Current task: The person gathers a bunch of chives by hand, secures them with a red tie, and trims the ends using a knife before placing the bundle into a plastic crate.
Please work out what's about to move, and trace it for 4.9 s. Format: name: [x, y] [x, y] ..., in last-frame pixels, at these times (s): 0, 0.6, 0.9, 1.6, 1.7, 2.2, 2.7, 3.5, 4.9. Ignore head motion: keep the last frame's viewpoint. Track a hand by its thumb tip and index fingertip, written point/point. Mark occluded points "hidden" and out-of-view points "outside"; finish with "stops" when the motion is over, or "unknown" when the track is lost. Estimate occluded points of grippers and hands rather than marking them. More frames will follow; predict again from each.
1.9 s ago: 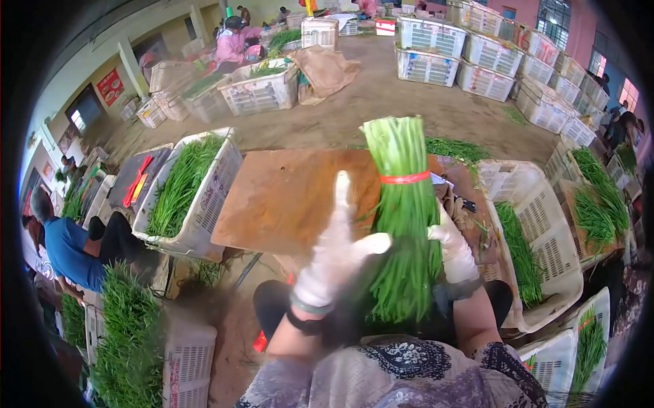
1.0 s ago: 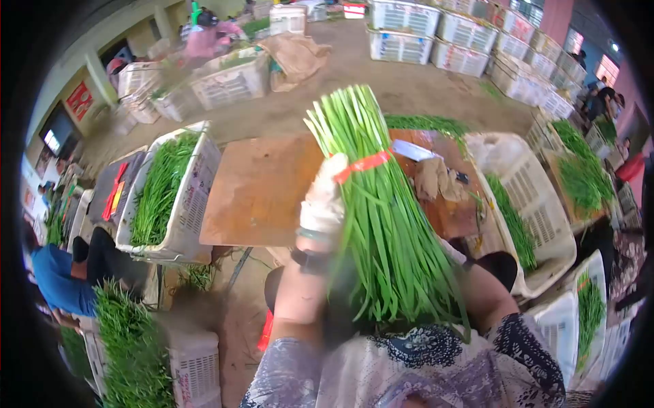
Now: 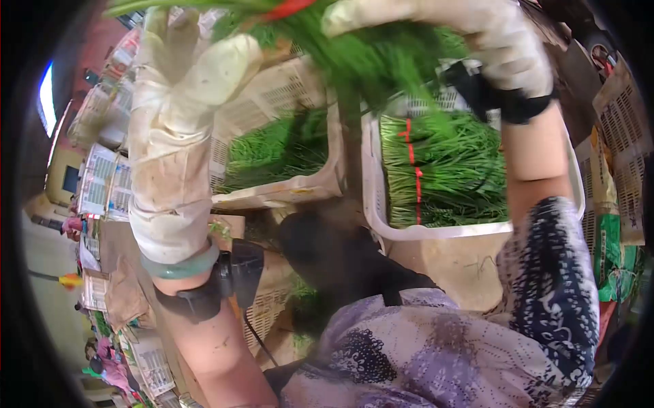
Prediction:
chive bundle with red tie: [342, 36] [442, 208] [443, 208] hidden hidden hidden hidden hidden hidden
loose bunch of green chives: [274, 171] [274, 171] [274, 171] [274, 171] [274, 171] [260, 185] [257, 187] [240, 156] [114, 303]
brown rag: [195, 268] [195, 268] [195, 268] [186, 266] [190, 275] [196, 275] [193, 271] [174, 190] hidden
left hand: [233, 102]/[197, 29] [199, 255]/[173, 227] [201, 300]/[169, 277] [202, 261]/[182, 233] [211, 266]/[196, 240] [213, 262]/[205, 252] [212, 259]/[206, 251] [188, 180]/[171, 170] [122, 322]/[112, 315]
right hand: [350, 23]/outside [431, 222]/[409, 190] [428, 224]/[409, 192] [236, 150]/[241, 140] [234, 151]/[238, 143] [233, 205]/[227, 176] [235, 207]/[230, 181] [245, 150]/[241, 154] [122, 285]/[96, 268]

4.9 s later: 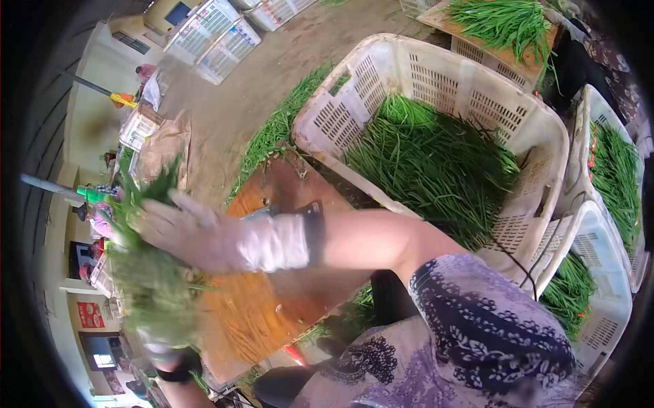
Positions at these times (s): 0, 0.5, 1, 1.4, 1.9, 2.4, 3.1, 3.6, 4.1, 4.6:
loose bunch of green chives: [153, 260] [234, 292] [235, 312] [235, 312] [235, 312] [235, 312] [237, 312] stops
brown rag: hidden [261, 266] [263, 287] [287, 261] [282, 242] stops
left hand: [157, 285]/[143, 265] [245, 324]/[243, 305] [239, 355]/[237, 348] [271, 358]/[245, 340] [252, 350]/[238, 336] [243, 360]/[249, 345] [241, 313]/[237, 305] [235, 326]/[234, 316] [202, 330]/[220, 323] [219, 291]/[225, 280]
right hand: [179, 253]/[141, 227] [259, 282]/[264, 278] [273, 285]/[262, 276] [280, 262]/[285, 245] [316, 306]/[312, 301] [263, 309]/[280, 280] [262, 334]/[256, 301] [270, 294]/[272, 276] [262, 269]/[269, 267] [217, 308]/[220, 293]

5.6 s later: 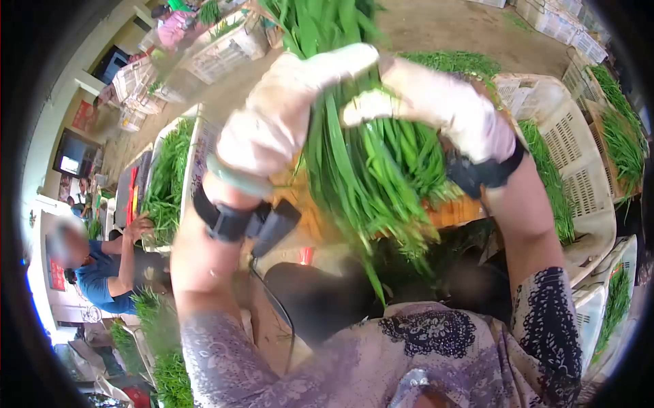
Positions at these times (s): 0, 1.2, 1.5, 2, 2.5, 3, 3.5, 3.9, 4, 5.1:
loose bunch of green chives: [358, 138] [325, 151] [326, 142] [332, 147] [333, 145] [335, 146] [334, 143] [328, 149] [326, 151] [336, 159]
left hand: [363, 68]/[367, 58] [274, 103]/[274, 104] [272, 100]/[266, 106] [273, 103]/[271, 105] [288, 129]/[281, 111] [280, 116]/[279, 109] [273, 99]/[267, 102] [274, 108]/[279, 103] [275, 109]/[281, 107] [296, 115]/[307, 115]
right hand: [344, 122]/[328, 87] [399, 233]/[393, 218] [344, 208]/[339, 194] [373, 244]/[364, 229] [379, 255]/[367, 245] [363, 259]/[363, 257] [324, 228]/[324, 224] [398, 291]/[399, 289] [425, 253]/[423, 254] [414, 160]/[409, 116]

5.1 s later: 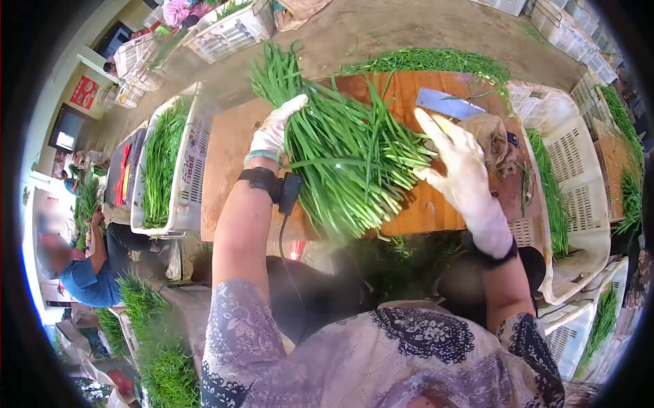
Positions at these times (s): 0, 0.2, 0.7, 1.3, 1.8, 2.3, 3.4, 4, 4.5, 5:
loose bunch of green chives: [337, 151] [336, 152] [335, 150] [334, 154] [336, 157] [333, 149] [337, 155] [333, 156] [331, 164] [329, 160]
left hand: [300, 100]/[311, 102] [295, 102]/[304, 100] [293, 104]/[300, 101] [295, 104]/[304, 103] [297, 105]/[305, 104] [295, 102]/[303, 103] [298, 109]/[303, 110] [298, 112]/[306, 111] [292, 114]/[301, 114] [294, 111]/[300, 113]
right hand: [424, 162]/[424, 115] [400, 201]/[400, 189] [373, 178]/[369, 172] [386, 184]/[379, 174] [489, 199]/[482, 197] [361, 177]/[363, 172] [455, 76]/[468, 57] [416, 164]/[406, 161] [483, 233]/[475, 240] [396, 162]/[403, 159]

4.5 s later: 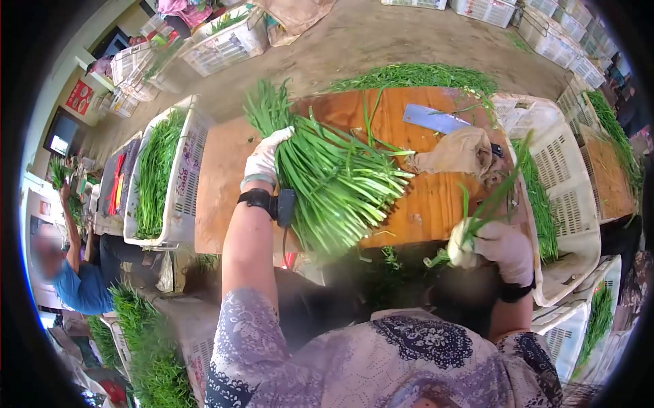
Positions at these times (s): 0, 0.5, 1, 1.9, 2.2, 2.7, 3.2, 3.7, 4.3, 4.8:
right hand: [466, 238]/[459, 245] [384, 176]/[390, 172] [481, 197]/[469, 202] [387, 184]/[388, 170] [427, 216]/[424, 216] [397, 214]/[397, 175] [395, 219]/[391, 221] [434, 105]/[427, 92] [376, 204]/[377, 197] [432, 185]/[427, 166]

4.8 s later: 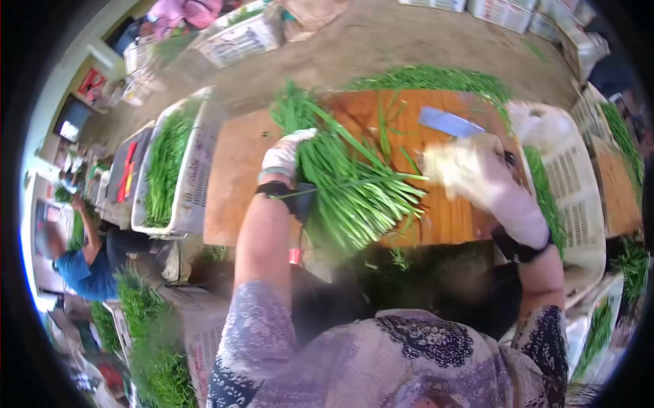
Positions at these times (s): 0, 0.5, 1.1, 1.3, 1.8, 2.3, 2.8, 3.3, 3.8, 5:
left hand: [311, 131]/[319, 132] [310, 131]/[316, 131] [313, 129]/[319, 132] [316, 129]/[322, 131] [321, 121]/[327, 117] [257, 187]/[257, 190] [314, 196]/[316, 186] [341, 182]/[346, 141] [350, 210]/[358, 165] [341, 216]/[355, 175]
right hand: [442, 191]/[438, 173] [407, 222]/[417, 221] [505, 202]/[500, 200] [462, 124]/[462, 93] [380, 177]/[380, 168] [396, 160]/[394, 167] [387, 168]/[391, 167] [355, 227]/[342, 190] [353, 228]/[343, 217] [365, 161]/[362, 146]

